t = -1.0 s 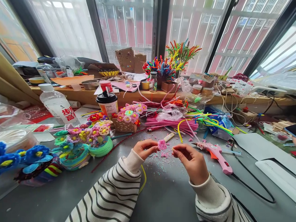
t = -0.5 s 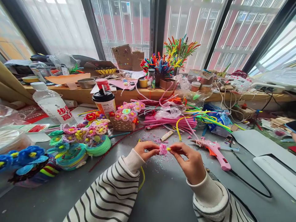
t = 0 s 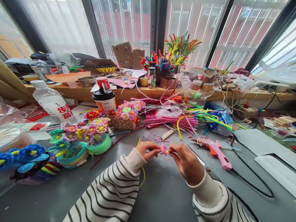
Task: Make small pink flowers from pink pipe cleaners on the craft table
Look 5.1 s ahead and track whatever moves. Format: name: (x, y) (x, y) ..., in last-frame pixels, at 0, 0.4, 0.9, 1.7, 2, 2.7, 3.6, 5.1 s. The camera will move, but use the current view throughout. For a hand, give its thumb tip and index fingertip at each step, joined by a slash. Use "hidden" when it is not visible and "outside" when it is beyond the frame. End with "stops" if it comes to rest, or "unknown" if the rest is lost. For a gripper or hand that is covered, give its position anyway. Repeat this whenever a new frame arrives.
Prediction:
right hand: (172, 153)/(168, 149) (170, 154)/(166, 151) (170, 154)/(166, 152) (171, 154)/(170, 151) (171, 154)/(171, 150) (171, 155)/(171, 150) (175, 149)/(173, 147) (160, 162)/(163, 159)

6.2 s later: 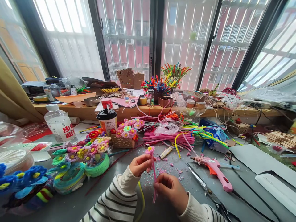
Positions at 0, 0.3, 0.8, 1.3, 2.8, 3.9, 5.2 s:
pink pipe cleaner flower with stem: (152, 160) (159, 160) (156, 154) (153, 154) (147, 155) (141, 176) (165, 182)
long yellow pipe cleaner: (142, 197) (142, 197) (142, 197) (142, 197) (142, 197) (156, 178) (128, 177)
left hand: (153, 162)/(155, 161) (160, 174)/(159, 174) (159, 172)/(159, 170) (158, 172)/(159, 171) (153, 160)/(154, 160) (149, 198)/(140, 198) (162, 189)/(160, 211)
right hand: (155, 185)/(158, 187) (156, 182)/(157, 184) (155, 183)/(158, 186) (154, 184)/(159, 187) (155, 184)/(158, 190) (156, 193)/(151, 192) (159, 191)/(153, 188)

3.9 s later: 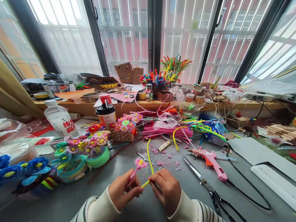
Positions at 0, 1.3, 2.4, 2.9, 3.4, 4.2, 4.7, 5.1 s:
pink pipe cleaner flower with stem: (138, 167) (161, 172) (173, 157) (174, 157) (174, 156) stops
long yellow pipe cleaner: (152, 168) (125, 168) stops
left hand: (146, 187)/(137, 187) (158, 178)/(156, 198) (160, 186)/(153, 201) (152, 183)/(151, 190) (154, 182)/(153, 188) (153, 185)/(154, 188) (153, 182)/(153, 185) (155, 187)/(157, 192)
right hand: (152, 182)/(148, 182) (154, 181)/(149, 178) (169, 163)/(164, 168) (170, 162)/(165, 165) stops

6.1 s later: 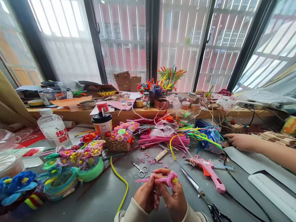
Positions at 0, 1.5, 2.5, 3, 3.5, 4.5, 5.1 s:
pink pipe cleaner flower with stem: (167, 179) (156, 182) (154, 176) (152, 175) (151, 173) (152, 170) (159, 181)
left hand: (154, 175)/(163, 184) (155, 165)/(155, 170) (154, 167)/(152, 170) (152, 165)/(153, 170) (152, 164)/(153, 168) (150, 162)/(151, 167) (159, 187)/(160, 187)
right hand: (158, 183)/(153, 177) (156, 196)/(149, 176) (158, 193)/(152, 172) (158, 191)/(152, 171) (159, 188)/(154, 168) (161, 173)/(158, 168) (159, 170)/(162, 176)

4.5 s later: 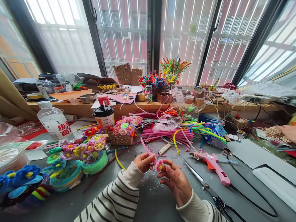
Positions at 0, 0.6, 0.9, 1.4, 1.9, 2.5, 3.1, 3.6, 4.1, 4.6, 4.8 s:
pink pipe cleaner flower with stem: (157, 163) (164, 175) (156, 163) (145, 148) (138, 144) (135, 143) (133, 143) (133, 143) stops
cream-colored lighter: (165, 149) (165, 149) (163, 150) (161, 150) (155, 156) (150, 155) (147, 155) (147, 153) (146, 152) (147, 154) (147, 155)
left hand: (154, 156)/(155, 160) (164, 180)/(165, 180) (158, 168)/(159, 168) (146, 150)/(148, 148) (142, 146)/(141, 145) (138, 145)/(138, 143) (136, 144)/(135, 144) (136, 145)/(136, 146) stops
right hand: (167, 167)/(162, 162) (164, 164)/(167, 169) (167, 148)/(164, 152) (163, 148)/(161, 150) (158, 153)/(155, 152) (154, 145)/(150, 163) (150, 145)/(149, 162) stops

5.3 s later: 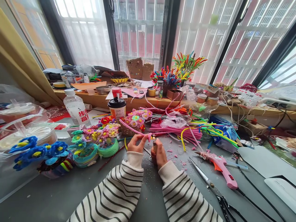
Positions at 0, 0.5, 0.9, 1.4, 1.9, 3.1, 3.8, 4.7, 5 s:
pink pipe cleaner flower with stem: (144, 136) (145, 135) (145, 135) (146, 135) (150, 139) (156, 142) (150, 136) stops
cream-colored lighter: (154, 144) (154, 145) (154, 145) (169, 148) (175, 150) (172, 154) stops
small silver scissors: (148, 153) (148, 153) (148, 153) (148, 153) (148, 153) (148, 153) (152, 157) (161, 166) (165, 159)
left hand: (147, 137)/(146, 137) (147, 136)/(146, 137) (147, 137)/(146, 137) (147, 136)/(147, 135) (153, 140)/(151, 138) (158, 145)/(154, 140) (153, 140)/(150, 139) stops
right hand: (158, 139)/(156, 154) (157, 139)/(156, 154) (157, 139)/(156, 155) (176, 142)/(164, 152) (173, 152)/(171, 145) (152, 162)/(151, 167) (153, 156)/(154, 157) (165, 170)/(163, 171) (161, 163)/(163, 167)

